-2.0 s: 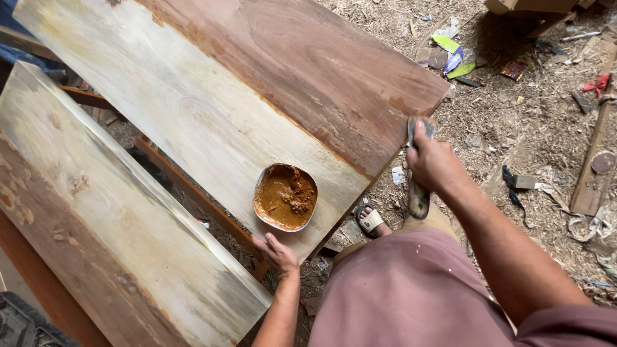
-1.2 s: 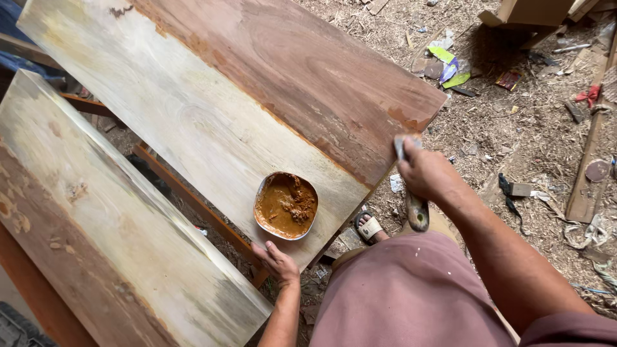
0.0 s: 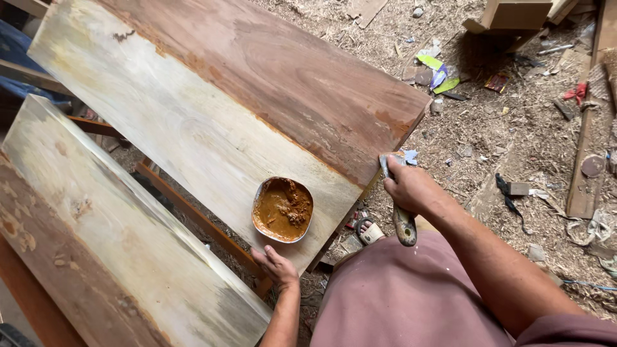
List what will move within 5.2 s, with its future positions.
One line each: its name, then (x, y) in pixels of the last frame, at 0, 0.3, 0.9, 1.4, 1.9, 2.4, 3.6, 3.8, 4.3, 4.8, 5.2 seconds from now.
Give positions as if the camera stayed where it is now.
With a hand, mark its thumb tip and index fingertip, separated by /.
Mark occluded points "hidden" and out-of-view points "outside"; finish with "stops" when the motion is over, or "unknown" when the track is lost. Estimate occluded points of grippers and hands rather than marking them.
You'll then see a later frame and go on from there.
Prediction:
putty knife with worn handle: (399, 199) (405, 170) (408, 199) (422, 181) (427, 182) (425, 137) (439, 114) (439, 128) (463, 59) (477, 99) (453, 127)
wide two-tone wooden panel: (240, 111) (240, 111) (240, 111) (240, 111) (240, 111) (240, 111) (267, 95) (260, 93) (288, 65) (278, 69) (284, 77)
tub of brown wood filler: (282, 209) (282, 209) (282, 209) (282, 209) (282, 209) (282, 209) (304, 188) (300, 186) (330, 135) (317, 158) (324, 161)
left hand: (267, 244)/(249, 248) (266, 245)/(249, 248) (264, 245)/(246, 249) (259, 245)/(241, 248) (250, 242)/(233, 246) (243, 243)/(227, 247) (247, 294)/(261, 294) (252, 297)/(266, 299) (291, 271)/(301, 271) (296, 248)/(306, 245) (287, 241)/(281, 240)
right hand: (389, 175)/(390, 164) (394, 152)/(404, 124) (397, 180)/(400, 159) (414, 159)/(413, 136) (413, 173)/(409, 166) (417, 147)/(413, 143) (429, 112)/(417, 111) (429, 120)/(414, 109) (452, 43)/(434, 47) (496, 29)/(467, 54) (455, 86)/(433, 105)

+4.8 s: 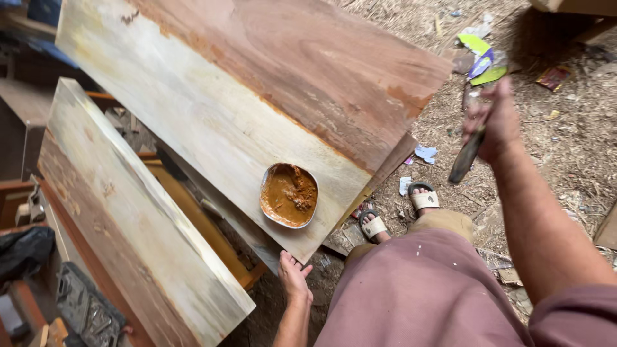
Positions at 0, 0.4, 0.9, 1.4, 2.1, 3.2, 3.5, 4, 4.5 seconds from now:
putty knife with worn handle: (472, 145) (442, 169) (446, 179) (336, 179) (316, 141) (344, 144) (323, 144) stops
left hand: (280, 253)/(294, 248) (274, 245)/(271, 241) (270, 223)/(253, 214) (288, 214)/(277, 206) (308, 207)/(284, 198) stops
right hand: (505, 71)/(475, 87) (451, 126)/(425, 141) (436, 154)/(422, 142) (349, 189)/(328, 177) (320, 178)/(313, 166) (343, 165)/(336, 160) (327, 165)/(313, 164) (322, 167)/(314, 165) (323, 169)/(317, 162)

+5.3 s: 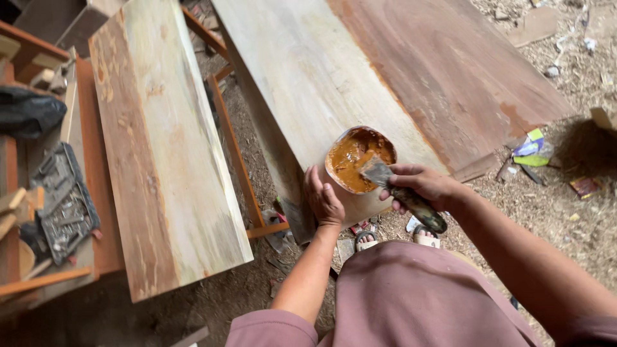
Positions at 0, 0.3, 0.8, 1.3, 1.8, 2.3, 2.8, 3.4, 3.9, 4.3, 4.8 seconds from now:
putty knife with worn handle: (400, 193) (384, 196) (468, 208) (489, 180) (452, 179) (507, 170) (503, 189) (507, 169) (508, 183) (503, 172) (519, 170)
left hand: (326, 181)/(313, 164) (317, 176)/(304, 160) (306, 171)/(293, 158) (304, 168)/(290, 154) (305, 167)/(291, 154) (308, 166)/(293, 151) stops
right hand: (389, 177)/(377, 173) (378, 185)/(369, 160) (479, 189)/(471, 169) (505, 164)/(509, 145) (467, 157)/(477, 140) (514, 144)/(501, 150) (509, 163)/(492, 163) (516, 141)/(502, 128) (513, 158)/(502, 140) (512, 144)/(504, 127) (523, 142)/(515, 124)

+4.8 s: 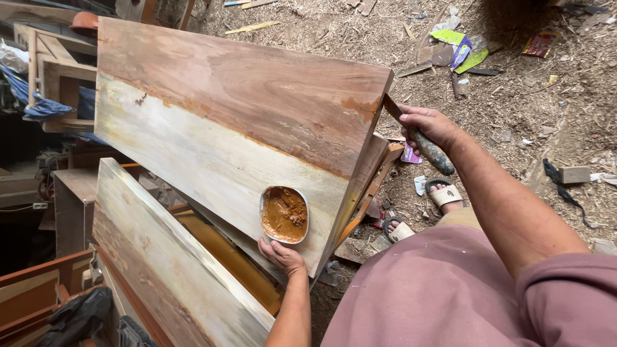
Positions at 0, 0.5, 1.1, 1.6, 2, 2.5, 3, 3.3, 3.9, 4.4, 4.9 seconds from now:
putty knife with worn handle: (416, 135) (417, 139) (420, 127) (430, 126) (423, 122) (425, 117) (434, 167) (408, 202) (399, 195) (415, 194) (398, 196)
right hand: (397, 116)/(387, 102) (397, 122)/(385, 108) (400, 109)/(387, 95) (409, 105)/(401, 88) (405, 101)/(395, 85) (408, 98)/(398, 82) (416, 147)/(403, 150) (392, 180)/(389, 199) (378, 173)/(375, 188) (395, 174)/(395, 186) (381, 175)/(381, 184)

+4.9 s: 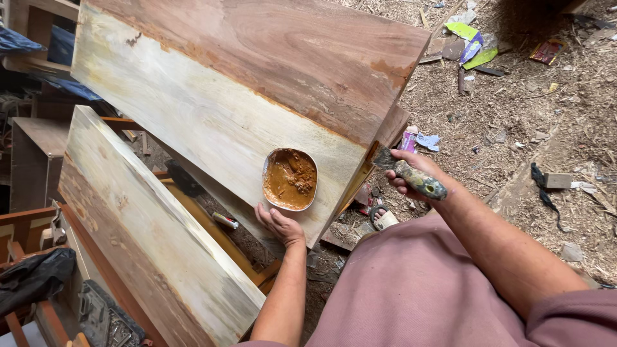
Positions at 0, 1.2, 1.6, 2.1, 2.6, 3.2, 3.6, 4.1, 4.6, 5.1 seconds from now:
putty knife with worn handle: (406, 172) (379, 193) (392, 190) (400, 182) (400, 172) (408, 172) (417, 179) (411, 159) (398, 170) (403, 176)
right hand: (392, 148)/(390, 158) (378, 170)/(372, 156) (384, 164)/(374, 170) (390, 158)/(383, 169) (387, 148)/(383, 166) (395, 149)/(393, 168) (402, 152)/(398, 167) (394, 138)/(392, 155) (387, 145)/(384, 157) (400, 152)/(391, 149)

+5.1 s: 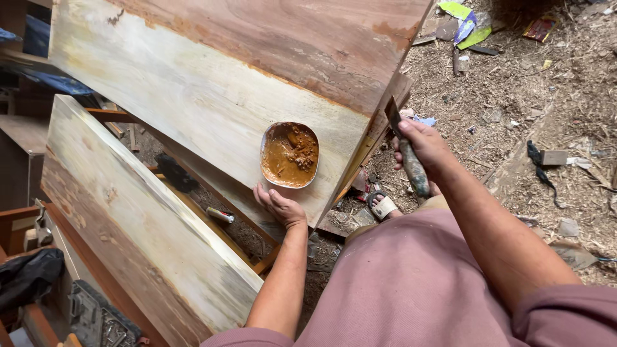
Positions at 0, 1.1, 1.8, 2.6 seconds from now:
putty knife with worn handle: (407, 149) (411, 158) (447, 222) (485, 211)
left hand: (270, 188)/(256, 181) (275, 210)/(266, 199) (335, 240)/(331, 228) (405, 217)/(418, 200)
right hand: (403, 124)/(393, 122) (395, 133)/(392, 151) (428, 202)/(438, 226) (479, 186)/(465, 202)

